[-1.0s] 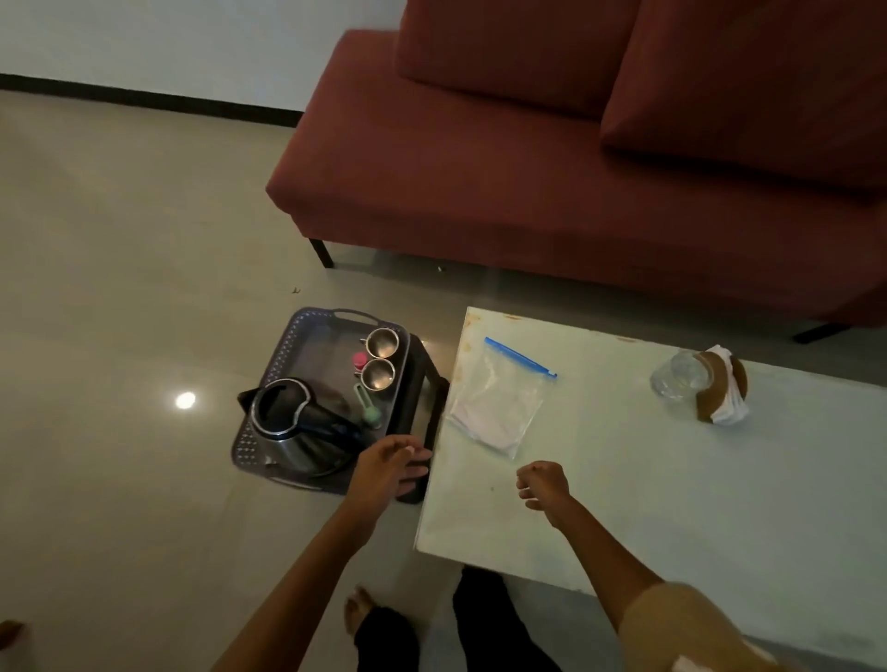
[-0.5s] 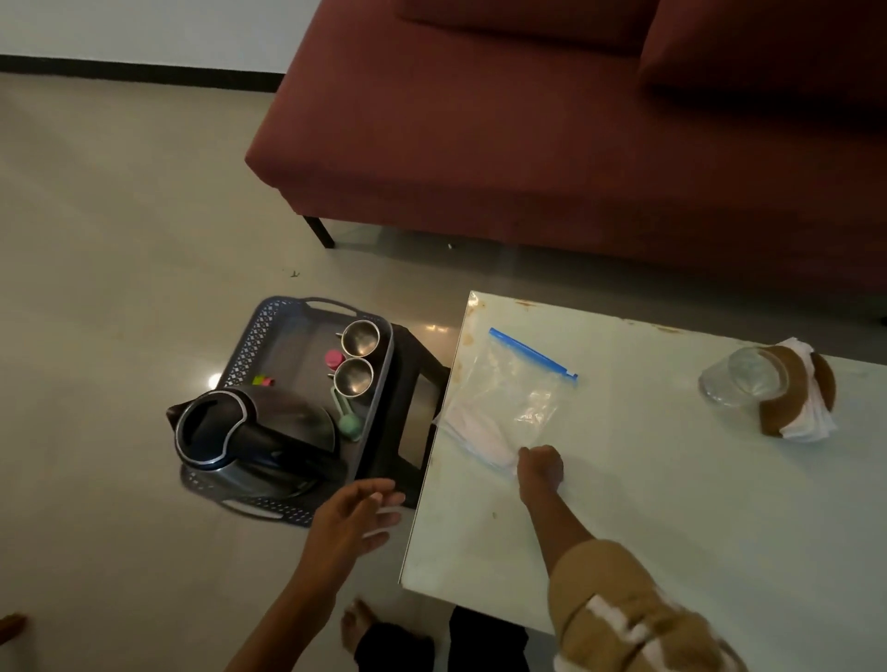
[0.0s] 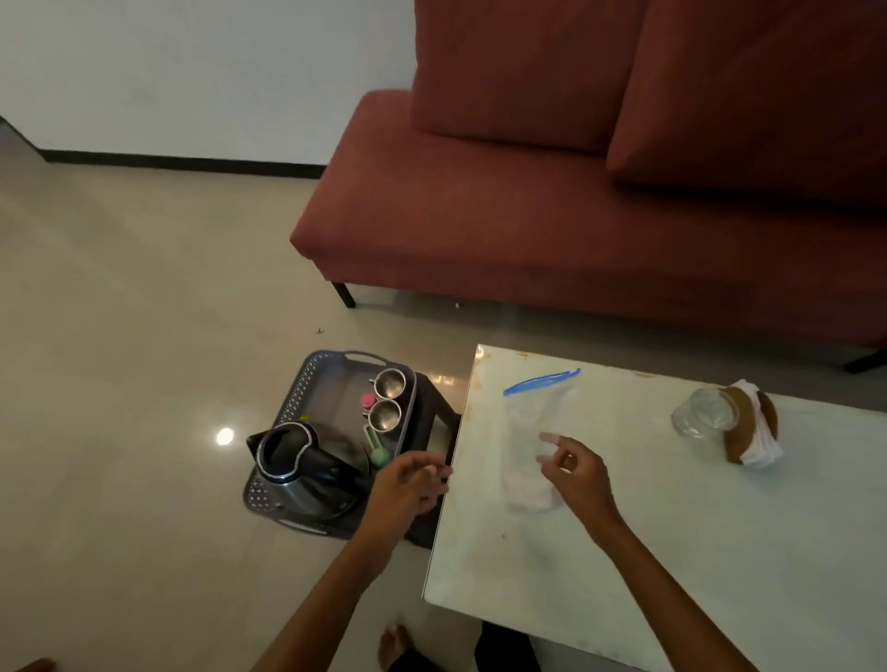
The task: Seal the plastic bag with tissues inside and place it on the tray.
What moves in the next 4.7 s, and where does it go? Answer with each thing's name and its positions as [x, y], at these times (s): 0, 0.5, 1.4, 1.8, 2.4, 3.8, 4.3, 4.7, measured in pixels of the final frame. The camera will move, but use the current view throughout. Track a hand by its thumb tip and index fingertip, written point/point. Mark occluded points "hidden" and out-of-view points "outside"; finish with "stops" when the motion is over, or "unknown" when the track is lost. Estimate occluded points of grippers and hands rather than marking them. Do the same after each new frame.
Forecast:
clear zip bag with blue seal and tissues inside: [536, 441] [486, 627] outside outside outside [435, 599] [396, 603] [385, 595]
left hand: [431, 466]/[446, 462] [458, 424]/[469, 393] [454, 552]/[467, 538] [503, 546]/[496, 522] [486, 532]/[484, 514] [366, 490]/[369, 490] [377, 535]/[405, 517] [365, 495]/[384, 481]
right hand: [545, 469]/[537, 449] [626, 606]/[578, 571] [511, 542]/[503, 535] [505, 549]/[502, 534] [493, 522]/[492, 519] [579, 467]/[566, 473] [580, 436]/[555, 451] [513, 521]/[496, 519]

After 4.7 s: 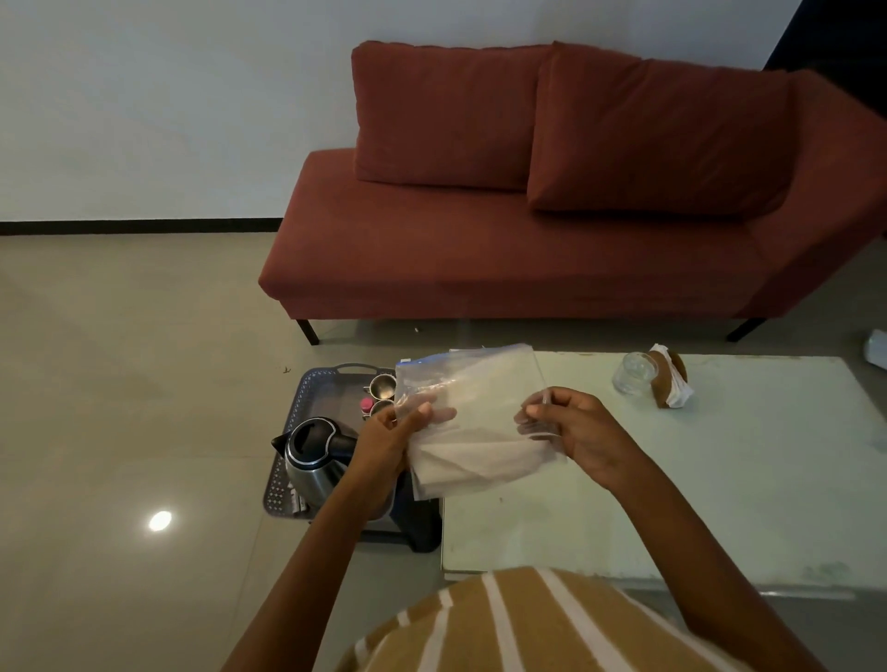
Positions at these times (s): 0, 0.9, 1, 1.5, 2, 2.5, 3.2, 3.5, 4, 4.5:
clear zip bag with blue seal and tissues inside: [477, 424] [473, 424] [473, 423] [480, 421] [480, 418] [462, 414] [476, 423] [474, 440] [485, 459] [466, 444]
left hand: [429, 407]/[438, 399] [395, 393]/[400, 376] [396, 395]/[404, 377] [418, 406]/[411, 408] [425, 411]/[426, 388] [414, 420]/[409, 394] [409, 413]/[433, 409] [428, 435]/[415, 384] [459, 412]/[461, 393] [449, 399]/[448, 385]
right hand: [530, 409]/[519, 408] [534, 390]/[527, 381] [538, 386]/[528, 380] [542, 377]/[539, 375] [532, 398]/[530, 369] [519, 408]/[524, 371] [543, 404]/[531, 392] [552, 394]/[524, 387] [465, 442]/[473, 430] [463, 456]/[467, 446]

